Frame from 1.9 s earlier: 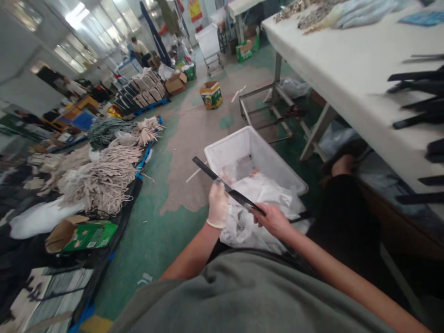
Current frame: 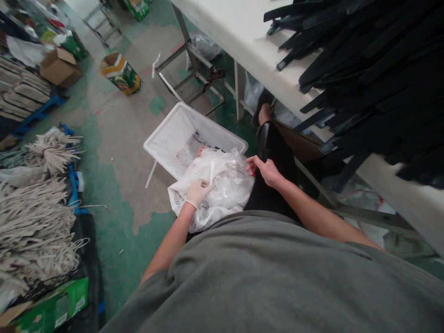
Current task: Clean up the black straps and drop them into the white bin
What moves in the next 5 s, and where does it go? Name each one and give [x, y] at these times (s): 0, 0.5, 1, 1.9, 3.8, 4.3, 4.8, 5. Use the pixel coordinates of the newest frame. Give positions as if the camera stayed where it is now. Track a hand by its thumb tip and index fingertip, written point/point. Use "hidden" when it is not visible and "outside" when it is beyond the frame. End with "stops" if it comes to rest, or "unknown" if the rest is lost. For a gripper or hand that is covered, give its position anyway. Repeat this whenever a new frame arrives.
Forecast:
long black strap: [262, 148] [215, 162] [200, 179] [201, 150] [205, 182] [195, 177] [206, 177] [202, 180]
clear plastic sleeve: [212, 173] [185, 148] [165, 147] hidden hidden hidden hidden hidden
left hand: [214, 187]/[209, 188] [187, 169]/[191, 169] [166, 157]/[171, 159] [215, 188]/[216, 191] [190, 175]/[196, 173] [194, 175]/[198, 177] [192, 173]/[197, 177] [194, 177]/[194, 182]
right hand: [251, 154]/[247, 162] [214, 188]/[209, 181] [203, 202]/[206, 204] [206, 167]/[206, 173] unknown

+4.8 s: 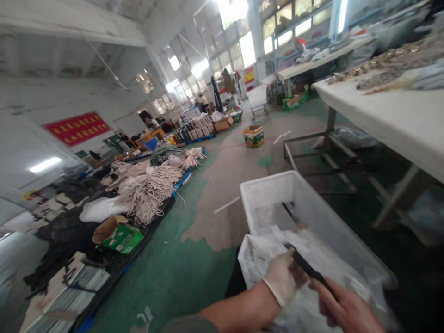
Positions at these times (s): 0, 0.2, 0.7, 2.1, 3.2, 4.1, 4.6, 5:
long black strap: [309, 268] [300, 266] [313, 298] [360, 299] [320, 220] [300, 230] [353, 242] [311, 268]
left hand: [291, 248]/[293, 257] [289, 253]/[287, 257] [305, 283]/[301, 288] [254, 265]/[255, 265] [290, 297]/[278, 229] [311, 320]/[307, 322] [296, 273]/[284, 279] [321, 318]/[316, 322]
right hand: [314, 282]/[322, 308] [331, 296]/[331, 317] [341, 330]/outside [369, 315]/[361, 321] [333, 249]/[316, 250] [311, 253]/[305, 256] [357, 271]/[349, 276] [312, 284]/[320, 302]

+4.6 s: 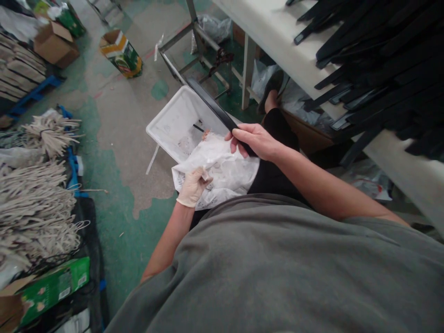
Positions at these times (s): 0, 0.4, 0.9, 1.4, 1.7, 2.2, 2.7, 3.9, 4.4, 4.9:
long black strap: [221, 115] [212, 154] [212, 151] [211, 149] [226, 149] [224, 166] [224, 165] [231, 166] [182, 155] [197, 158]
clear plastic sleeve: hidden hidden hidden hidden [195, 156] [192, 150] [191, 152] hidden [166, 152] [165, 158]
left hand: [204, 166]/[202, 175] [224, 176]/[224, 180] [225, 172]/[222, 172] [229, 181]/[227, 184] [194, 153]/[195, 161] [194, 146]/[196, 152] [192, 148]/[194, 152] [199, 147]/[208, 152] [192, 159]/[186, 163] [183, 155]/[189, 158]
right hand: [228, 134]/[226, 141] [216, 163]/[223, 169] [218, 167]/[223, 168] [219, 163]/[225, 167] [244, 166]/[243, 174] [243, 181]/[243, 188] [242, 179]/[242, 186] unknown

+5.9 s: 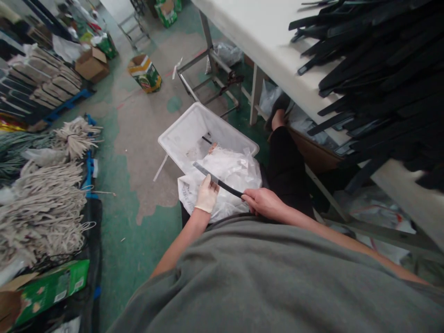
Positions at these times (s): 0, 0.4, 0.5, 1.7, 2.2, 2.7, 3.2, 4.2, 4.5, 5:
long black strap: [225, 187] [206, 174] [199, 168] [218, 173] [217, 175] [219, 174] [224, 175] [254, 166] [254, 167] [242, 171]
clear plastic sleeve: [203, 170] [175, 159] [161, 148] [208, 161] [200, 166] [201, 166] [210, 168] hidden hidden hidden
left hand: [209, 174]/[209, 177] [190, 161]/[188, 165] [181, 156]/[178, 162] [218, 172]/[212, 177] [213, 170]/[207, 174] [212, 169]/[206, 173] [216, 168]/[210, 172] [255, 178]/[253, 172] [260, 183]/[260, 187] [203, 178]/[203, 178]
right hand: [243, 197]/[247, 206] [221, 178]/[224, 188] [215, 176]/[220, 186] [224, 179]/[229, 189] [227, 181]/[231, 189] [231, 181]/[234, 188] [232, 179]/[232, 186] [256, 156]/[246, 164] [254, 158]/[241, 153] unknown

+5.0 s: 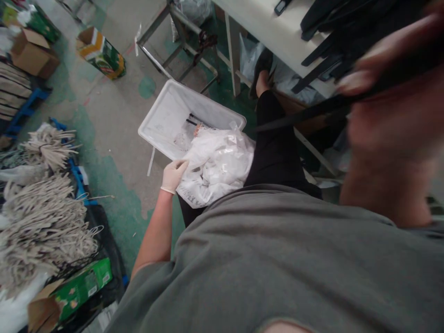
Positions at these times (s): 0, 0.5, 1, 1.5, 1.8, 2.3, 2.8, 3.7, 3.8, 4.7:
long black strap: [227, 148] [218, 154] [210, 160] [190, 131] [196, 119] [227, 162] [225, 141] [223, 154] [222, 154] [205, 153]
clear plastic sleeve: hidden hidden hidden hidden hidden [206, 153] [216, 156] [198, 148] [198, 148] [193, 146]
left hand: [191, 164]/[190, 163] [189, 176]/[188, 178] [205, 180]/[202, 179] [218, 173]/[218, 175] [214, 163]/[213, 167] [200, 151]/[200, 152] [215, 152]/[217, 152] [204, 147]/[208, 148] [205, 147]/[208, 148] [205, 150]/[209, 153]

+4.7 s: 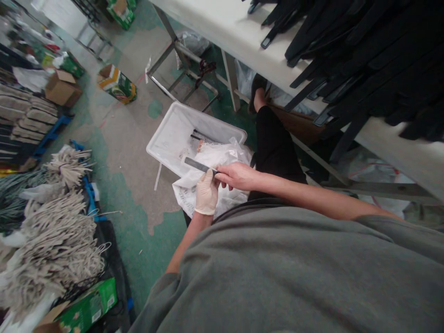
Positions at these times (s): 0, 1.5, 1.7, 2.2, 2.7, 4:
long black strap: [207, 169] [209, 179] [202, 175] [212, 174] [215, 173] [217, 120]
clear plastic sleeve: [195, 164] [187, 175] [190, 172] [196, 172] [202, 170] [199, 114]
left hand: [207, 167]/[210, 169] [196, 176]/[201, 172] [201, 174]/[207, 172] [203, 173]/[209, 168] [210, 172]/[216, 169] [175, 116]/[178, 116]
right hand: [219, 178]/[223, 185] [215, 180]/[222, 185] [213, 177]/[220, 181] [216, 176]/[220, 177] [223, 177]/[225, 177] [242, 128]/[236, 122]

